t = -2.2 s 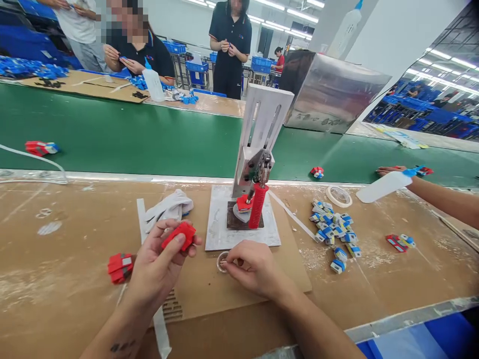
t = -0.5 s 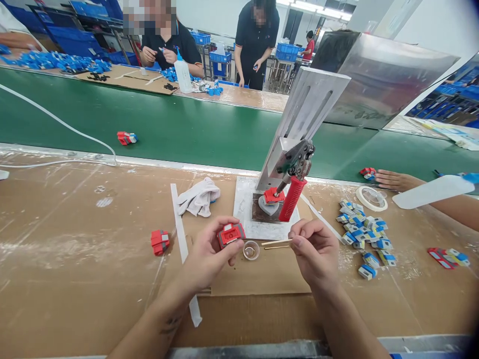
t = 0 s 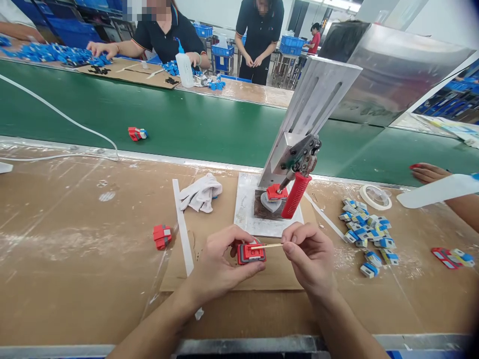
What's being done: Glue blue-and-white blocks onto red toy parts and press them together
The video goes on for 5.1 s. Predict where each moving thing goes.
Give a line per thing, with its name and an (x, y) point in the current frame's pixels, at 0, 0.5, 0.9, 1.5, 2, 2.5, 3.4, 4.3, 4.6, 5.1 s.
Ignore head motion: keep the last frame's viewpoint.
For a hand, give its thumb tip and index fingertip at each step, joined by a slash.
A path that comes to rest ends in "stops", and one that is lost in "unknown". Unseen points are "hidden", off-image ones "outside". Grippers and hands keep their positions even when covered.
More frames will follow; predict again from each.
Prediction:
red toy part: (251, 253) (252, 256) (247, 251) (242, 249) (238, 237) (234, 225) (248, 241) (241, 240) (239, 236) (229, 233)
wooden glue stick: (267, 246) (264, 247) (265, 244) (265, 242) (263, 247) (260, 244) (262, 246) (271, 245) (256, 252) (256, 252)
left hand: (264, 263)/(255, 247) (264, 265)/(254, 248) (260, 259)/(251, 246) (255, 252)/(249, 243) (249, 241)/(244, 229) (240, 231)/(235, 216) (252, 247)/(256, 236) (243, 244)/(250, 234) (241, 240)/(247, 230) (237, 238)/(230, 223)
right hand: (282, 242)/(293, 247) (277, 244)/(289, 250) (278, 243)/(290, 250) (277, 243)/(288, 251) (272, 248)/(278, 251) (270, 245)/(277, 250) (275, 243)/(286, 248) (280, 246)/(289, 250) (267, 260)/(266, 254) (365, 273)/(362, 264)

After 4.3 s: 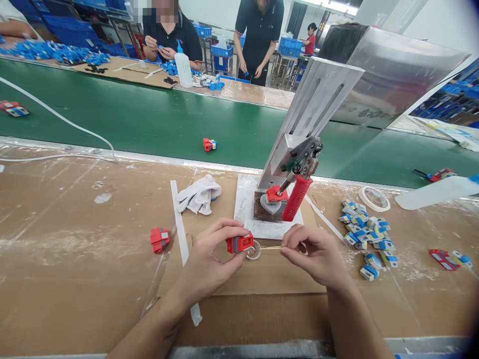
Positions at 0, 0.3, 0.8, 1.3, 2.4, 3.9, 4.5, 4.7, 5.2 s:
red toy part: (240, 243) (239, 240) (228, 237) hidden (253, 307) (270, 204) (272, 247) (280, 234) (239, 191)
red toy with blue-and-white block: (277, 194) (277, 194) (277, 194) (277, 194) (277, 194) (284, 193) (323, 237) (384, 248) outside
wooden glue stick: (271, 248) (255, 255) stops
blue-and-white block: (369, 272) (369, 272) (368, 273) (358, 288) (271, 311) (266, 215) (265, 270) (280, 258) (254, 201)
red-handled press lever: (296, 198) (296, 198) (296, 198) (296, 198) (296, 198) (397, 142) (383, 50) stops
left hand: (242, 247)/(250, 237) (240, 243)/(246, 233) (236, 241)/(229, 226) unknown
right hand: (280, 249)/(289, 253) (266, 264)/(266, 258) (364, 275)/(361, 265) (378, 301)/(361, 274) (277, 324)/(273, 311) unknown

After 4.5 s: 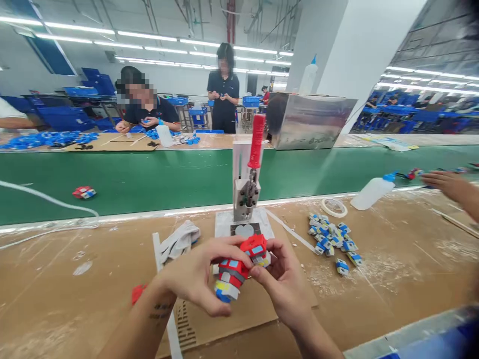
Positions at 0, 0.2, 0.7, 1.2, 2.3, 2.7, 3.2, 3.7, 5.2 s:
red toy part: (231, 270) (239, 257) (212, 229) (237, 226) (244, 225) stops
red toy part: (138, 294) (138, 294) (138, 294) (138, 294) (138, 294) (138, 294) (138, 294) (138, 294) (189, 266)
red toy with blue-and-white block: (256, 250) (322, 249) (410, 237) (405, 235) (405, 235) hidden hidden hidden hidden
blue-and-white block: (225, 290) (234, 277) (220, 235) (227, 230) hidden hidden hidden hidden hidden
red-handled press lever: (257, 142) (257, 142) (257, 142) (257, 140) (260, 237) (260, 237) (256, 236) (252, 227) (253, 225)
left hand: (223, 313)/(248, 273) (244, 289)/(252, 254) (219, 223)/(215, 215) (241, 230)/(238, 219) (250, 232)/(249, 220) (249, 233)/(249, 220) (249, 233)/(248, 221) (249, 234)/(248, 219) (190, 263)/(192, 251)
right hand: (254, 270)/(259, 250) (326, 255)/(325, 245) (384, 230)/(394, 228) (249, 152)/(268, 121) (271, 241)/(271, 216) (260, 241)/(261, 217) (250, 225)/(248, 235) (247, 227)/(245, 224) (233, 284)/(240, 281)

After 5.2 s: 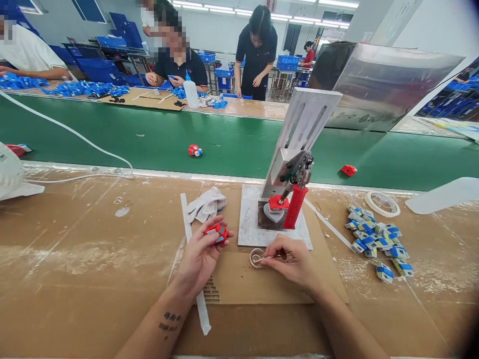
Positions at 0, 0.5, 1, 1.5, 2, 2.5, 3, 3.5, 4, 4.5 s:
red toy part: (217, 232) (220, 230) (232, 238) (254, 261) (254, 263) (248, 260) (241, 251) stops
wooden glue stick: (260, 260) (262, 254) (271, 251) (268, 255) (262, 256) (265, 253) (257, 258) (263, 253) (255, 257) (259, 253)
left hand: (220, 231)/(220, 219) (225, 233)/(214, 217) (239, 245)/(232, 230) (260, 272)/(256, 253) (262, 274)/(256, 253) (257, 266)/(256, 253) (246, 256)/(245, 243) (246, 255)/(247, 243) (249, 259)/(253, 248) (247, 257)/(250, 247)
right hand: (260, 260)/(267, 259) (268, 248)/(277, 251) (278, 245)/(288, 247) (281, 249)/(292, 255) (273, 251)/(287, 257) (276, 250)/(290, 258) (262, 257)/(270, 262) (273, 249)/(284, 255) (267, 252)/(280, 257) (270, 249)/(284, 256)

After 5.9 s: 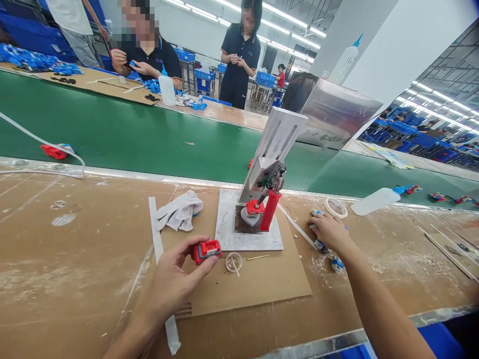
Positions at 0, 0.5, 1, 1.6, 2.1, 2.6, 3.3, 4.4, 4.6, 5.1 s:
red toy part: (255, 207) (255, 207) (255, 207) (255, 207) (255, 207) (258, 206) (282, 238) outside outside hidden
red toy part: (207, 251) (232, 284) (236, 298) (236, 302) (225, 270) (248, 216) (241, 251) (246, 208) (253, 207) (255, 206)
blue-and-white block: hidden hidden hidden hidden hidden hidden (314, 265) outside outside hidden
blue-and-white block: (320, 243) (319, 259) (263, 299) (252, 305) (231, 287) (242, 225) (238, 274) hidden hidden hidden
red-handled press lever: (269, 211) (269, 211) (269, 211) (269, 211) (269, 211) (292, 224) (309, 113) (309, 113) (309, 114) (296, 222)
left hand: (214, 254)/(208, 241) (241, 292)/(237, 271) (242, 318)/(237, 280) (239, 305)/(242, 278) (242, 294)/(241, 248) (236, 236)/(252, 224) (242, 302)/(271, 262) (253, 215)/(249, 201) (257, 214)/(255, 200) (258, 215)/(260, 204)
right hand: (314, 226)/(308, 225) (329, 266)/(324, 257) (259, 331)/(273, 306) (249, 319)/(258, 310) (256, 296)/(258, 288) (315, 277)/(289, 236) (274, 258)/(276, 227) (344, 135)/(358, 114) (301, 105)/(302, 95) (289, 237)/(303, 223)

